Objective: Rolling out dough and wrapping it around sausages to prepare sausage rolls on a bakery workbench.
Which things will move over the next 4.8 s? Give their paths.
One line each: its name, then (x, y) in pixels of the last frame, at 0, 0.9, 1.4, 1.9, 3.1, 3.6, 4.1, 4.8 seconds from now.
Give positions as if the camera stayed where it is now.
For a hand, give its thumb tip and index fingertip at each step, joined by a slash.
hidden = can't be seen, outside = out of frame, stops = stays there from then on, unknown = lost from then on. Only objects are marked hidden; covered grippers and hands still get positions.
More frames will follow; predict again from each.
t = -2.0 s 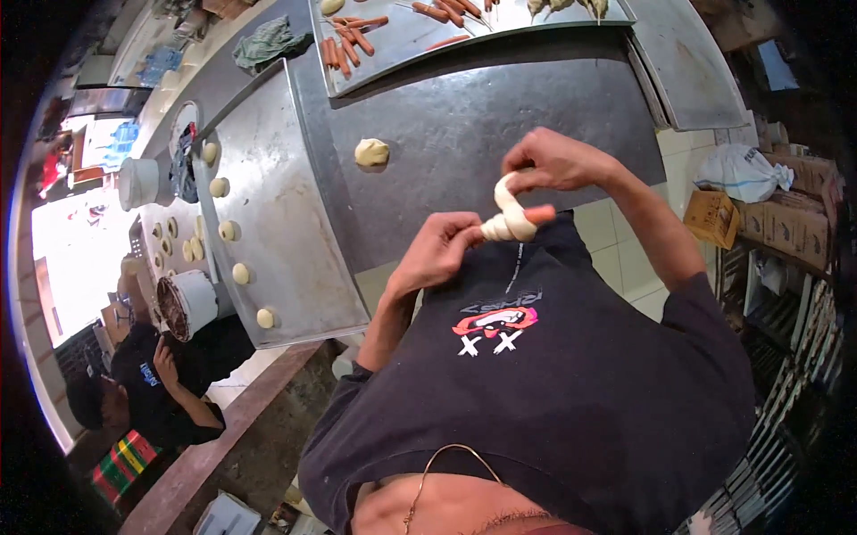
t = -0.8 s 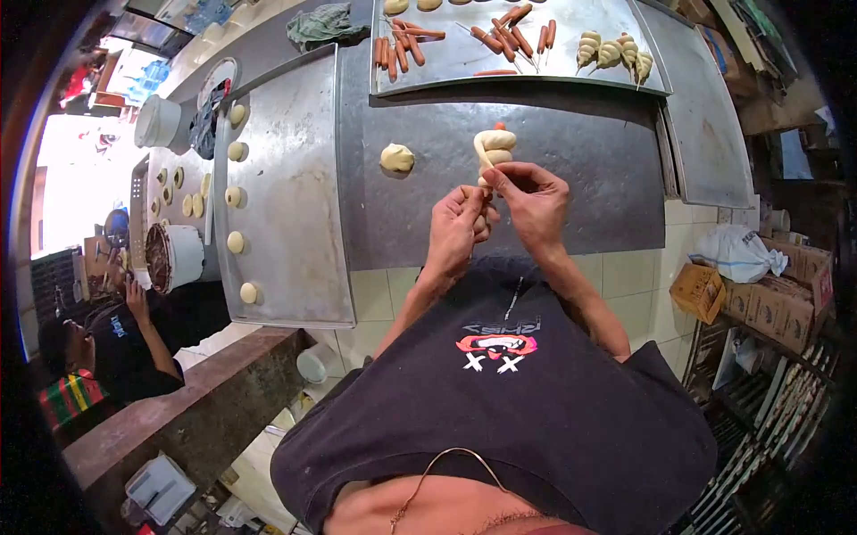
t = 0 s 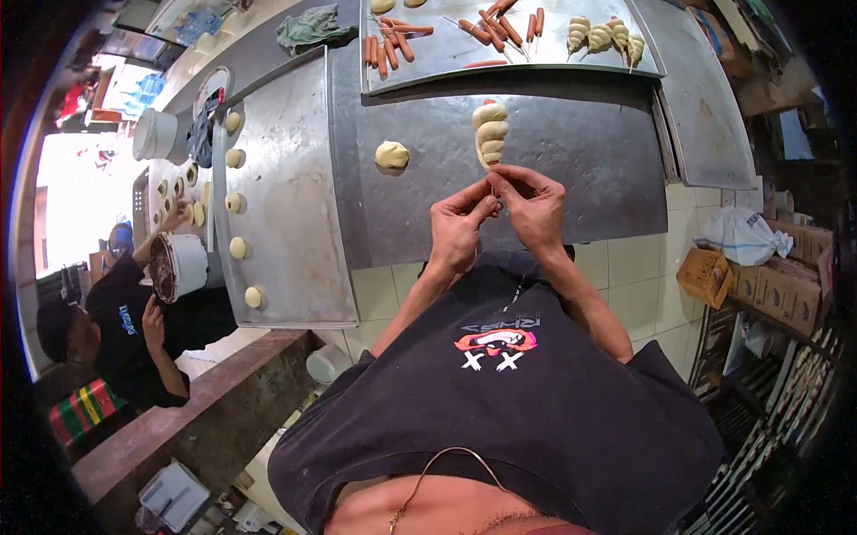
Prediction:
dough-wrapped sausage on a stick: (490, 132) (609, 131) (621, 131) (615, 91) (633, 27) stops
piece of pale dough: (391, 155) (391, 155) (391, 155) (391, 155) (391, 155) (530, 200) (522, 189) (518, 205)
left hand: (494, 198)/(493, 178) (600, 188)/(605, 196) (616, 99)/(616, 92) (609, 50)/(612, 65) (417, 208)/(412, 210) (427, 211)/(424, 212) (432, 210)/(429, 211) (533, 234)/(507, 189)
right hand: (495, 176)/(495, 167) (604, 166)/(618, 168) (615, 165)/(629, 164) (630, 129)/(624, 142) (402, 123)/(407, 117) (533, 224)/(524, 199) (488, 209)/(508, 161) (509, 220)/(532, 181)

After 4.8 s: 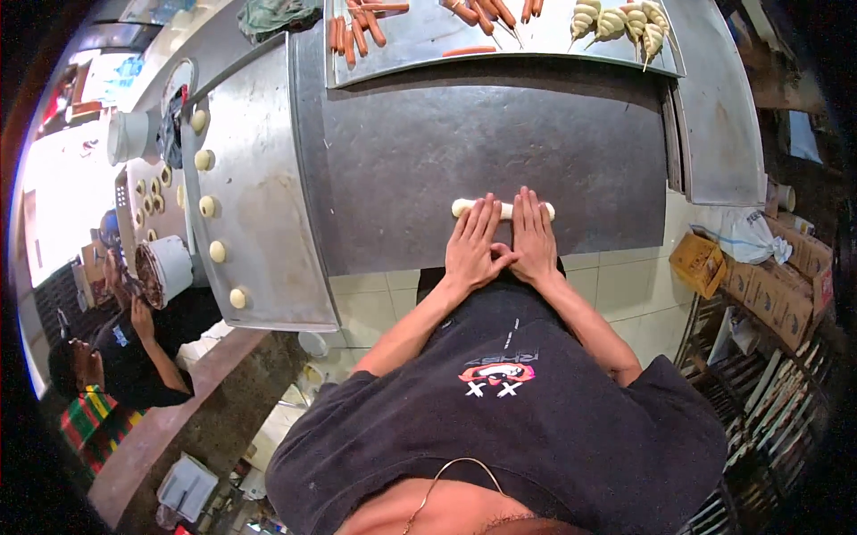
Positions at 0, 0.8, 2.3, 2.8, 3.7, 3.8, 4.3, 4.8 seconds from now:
piece of pale dough: (503, 210) (495, 157) (513, 222) (494, 213) (512, 211) (514, 211) (495, 171) (502, 212)
sausage on a stick: hidden hidden (492, 17) (363, 91) (441, 158) (444, 160) (503, 217) (508, 232)
left hand: (517, 241)/(493, 191) (454, 121)/(404, 95) (519, 32)/(507, 23) (385, 111)/(394, 113) (429, 184)/(436, 194) (427, 184)/(431, 193) (470, 216)/(469, 215) (471, 231)/(471, 239)
right hand: (493, 223)/(521, 180) (539, 130)/(588, 108) (538, 232)/(572, 199) (490, 199)/(496, 179) (441, 191)/(444, 184) (447, 195)/(452, 182) (504, 179)/(516, 172) (502, 230)/(518, 225)

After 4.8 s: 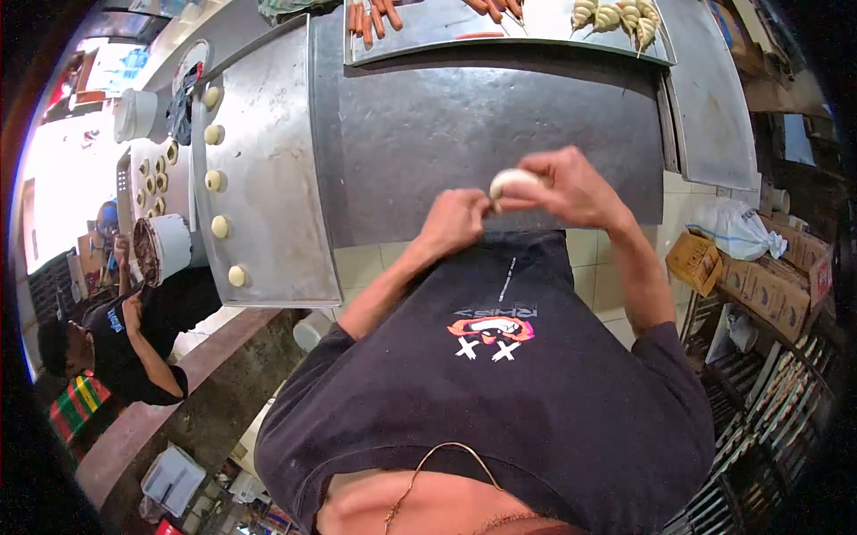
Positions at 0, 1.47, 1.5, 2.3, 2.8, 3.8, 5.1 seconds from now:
piece of pale dough: (513, 181) (474, 153) (475, 153) (490, 122) (492, 121) (545, 101) (572, 100)
sausage on a stick: (517, 203) (478, 146) (479, 143) (491, 115) (487, 114) (545, 96) (573, 95)
left hand: (482, 200)/(481, 210) (446, 177)/(448, 187) (452, 179)/(452, 191) (483, 163)/(498, 168) (481, 160)/(500, 168) (530, 152)/(519, 142) (554, 150)/(564, 164)
right hand: (516, 189)/(529, 189) (513, 189)/(507, 166) (516, 183)/(512, 162) (568, 126)/(566, 111) (562, 133)/(560, 122) (546, 144)/(549, 138) (560, 131)/(571, 130)

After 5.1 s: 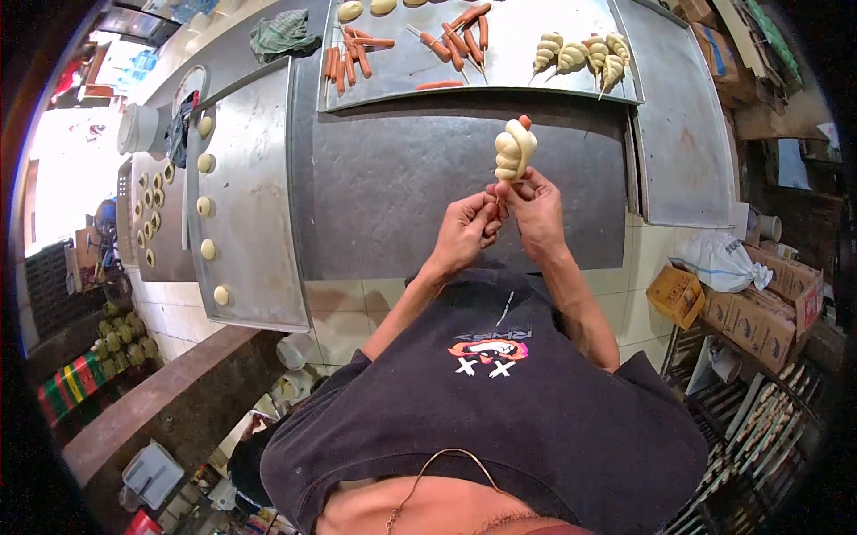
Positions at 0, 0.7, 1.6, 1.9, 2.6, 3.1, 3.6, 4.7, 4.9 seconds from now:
piece of pale dough: (514, 150) (506, 54) stops
sausage on a stick: (517, 144) (506, 52) stops
piece of pale dough: hidden outside (447, 71) (491, 228) (501, 249) (499, 210) (507, 194) (497, 181) (494, 206)
piece of pale dough: hidden outside (425, 58) (415, 148) stops
left hand: (493, 201)/(502, 215) (396, 184)/(395, 176) (381, 187)/(380, 182) (374, 184)/(370, 179) (385, 185)/(383, 182) (507, 207)/(497, 171) (503, 184)/(484, 140) (442, 164)/(397, 138) (446, 216)/(418, 179)
right hand: (496, 184)/(509, 181) (530, 80)/(556, 84) (413, 87)/(448, 51) (484, 236)/(498, 209) (461, 274)/(497, 228) (486, 198)/(509, 166) (516, 169)/(556, 143) (552, 148)/(588, 129) (540, 203)/(572, 170)

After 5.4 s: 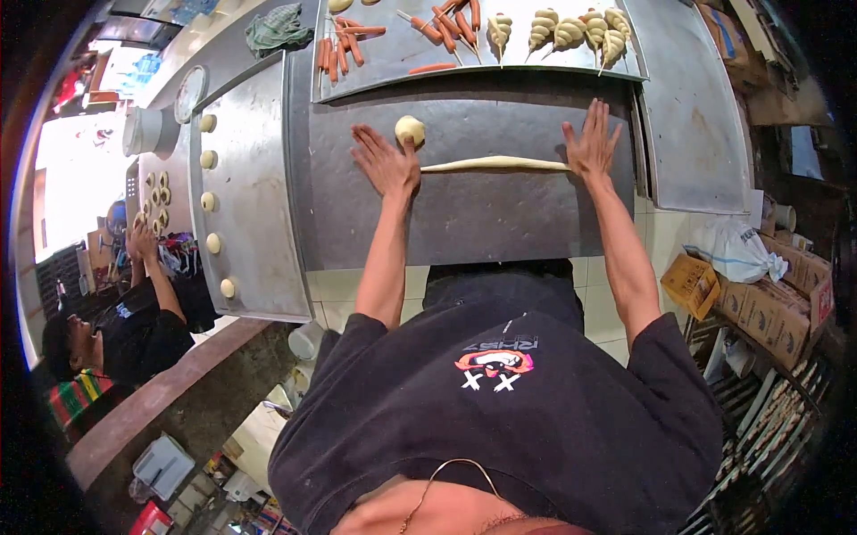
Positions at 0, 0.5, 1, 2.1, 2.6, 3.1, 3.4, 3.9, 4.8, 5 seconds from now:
piece of pale dough: (494, 162) (506, 217) (507, 219) (528, 210) (510, 198) (520, 183) (531, 205) (496, 225) (484, 201) (529, 256)
sausage on a stick: (366, 31) (366, 31) (423, 43) (444, 174) (461, 177) (438, 150) (542, 237) (499, 192) (490, 193) (539, 265)
left hand: (413, 141)/(368, 128) (438, 176)/(416, 149) (400, 44)/(403, 39) (448, 207)/(450, 205) (447, 207)/(452, 211) (432, 191)/(440, 203) (494, 238)/(500, 240) (466, 217)/(468, 227) (454, 226)/(460, 240) (481, 260)/(480, 266)
right hand: (563, 129)/(597, 106) (553, 232)/(575, 203) (555, 235)/(575, 206) (453, 205)/(452, 198) (514, 205)/(517, 189) (561, 199)/(575, 194) (530, 224)/(529, 210) (525, 249)/(528, 250) (534, 236)/(525, 226) (534, 223)/(525, 214)

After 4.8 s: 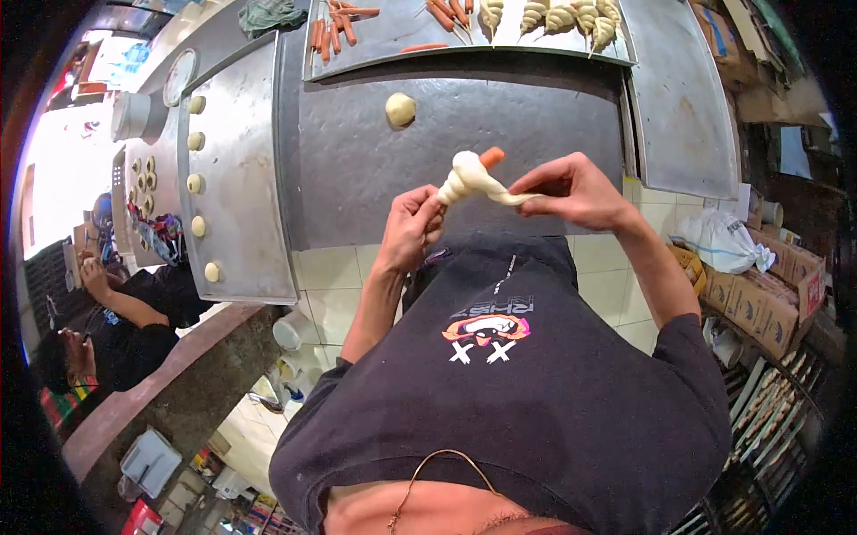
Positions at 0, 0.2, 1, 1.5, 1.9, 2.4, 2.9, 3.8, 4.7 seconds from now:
piece of pale dough: (471, 178) (518, 234) (472, 128) (491, 106) (479, 102) (477, 107) (502, 109) (447, 153) (517, 11)
sausage on a stick: (478, 167) (529, 239) (474, 122) (493, 101) (478, 98) (476, 102) (507, 105) (444, 147) outside
left hand: (442, 200)/(448, 215) (470, 234)/(469, 241) (453, 170)/(460, 191) (476, 165)/(486, 164) (478, 170)/(480, 154) (473, 169)/(472, 162) (489, 175)/(493, 167) (414, 111)/(446, 122) (414, 119)/(390, 102)
right hand: (525, 207)/(515, 197) (523, 196)/(514, 187) (514, 132)/(509, 125) (488, 143)/(487, 138) (479, 156)/(479, 143) (482, 159)/(484, 151) (492, 156)/(515, 159) (472, 185)/(476, 190) (511, 25)/(526, 20)

